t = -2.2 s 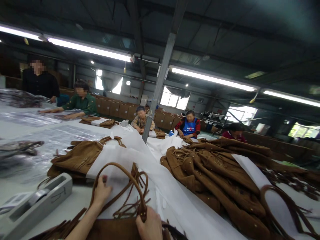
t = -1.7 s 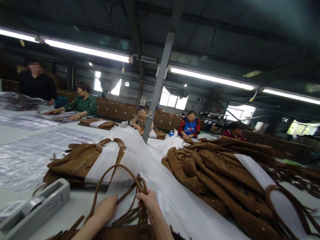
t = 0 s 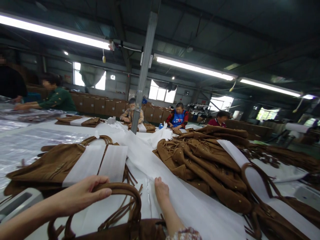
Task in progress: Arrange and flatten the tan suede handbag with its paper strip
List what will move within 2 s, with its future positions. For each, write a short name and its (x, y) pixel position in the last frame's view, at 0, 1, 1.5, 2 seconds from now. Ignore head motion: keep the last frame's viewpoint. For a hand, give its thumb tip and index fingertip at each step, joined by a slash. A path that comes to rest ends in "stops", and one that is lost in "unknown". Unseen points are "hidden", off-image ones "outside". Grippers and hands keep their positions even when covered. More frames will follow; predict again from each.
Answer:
tan suede handbag: (118, 231) outside outside outside
left hand: (114, 189)/(106, 196) (108, 183)/(98, 191) (103, 205)/(92, 221) (105, 186)/(96, 207)
right hand: (160, 181)/(156, 181) outside unknown

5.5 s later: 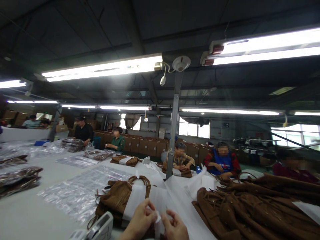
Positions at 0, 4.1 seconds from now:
tan suede handbag: (150, 235) outside
wide white paper strip: (158, 200) outside
small white wrapping strip: (157, 219) (150, 208)
left hand: (160, 213)/(155, 211) outside

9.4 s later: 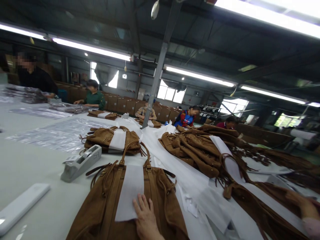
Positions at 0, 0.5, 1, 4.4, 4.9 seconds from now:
tan suede handbag: (130, 203) (135, 197) (135, 197) (144, 187) (146, 185)
wide white paper strip: (130, 193) (132, 191) (131, 196) (139, 153) (139, 153)
right hand: (136, 219)/(133, 200) (135, 216)/(132, 203) (132, 219)/(131, 206) unknown

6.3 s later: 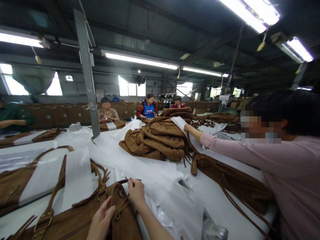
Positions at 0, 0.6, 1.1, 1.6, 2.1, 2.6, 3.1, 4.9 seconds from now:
tan suede handbag: (80, 223) (82, 223) (82, 221) (71, 239) outside (70, 238) (69, 238) outside
right hand: (131, 181)/(127, 188) (128, 192)/(129, 196) outside/(109, 227) outside (148, 229)/(139, 224) (123, 217)/(120, 201) (128, 194)/(123, 190) unknown

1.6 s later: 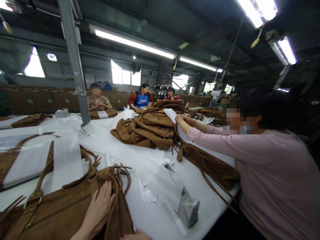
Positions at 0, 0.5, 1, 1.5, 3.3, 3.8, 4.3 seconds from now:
tan suede handbag: (65, 212) (58, 215) (63, 210) (63, 210) (21, 239) outside outside
left hand: (114, 197)/(112, 183) (110, 188)/(110, 183) (111, 194)/(113, 181) (109, 186)/(107, 179) (8, 220)/(15, 217) outside outside
right hand: outside (135, 201)/(128, 197) (113, 192)/(111, 180) (118, 174)/(114, 172) unknown

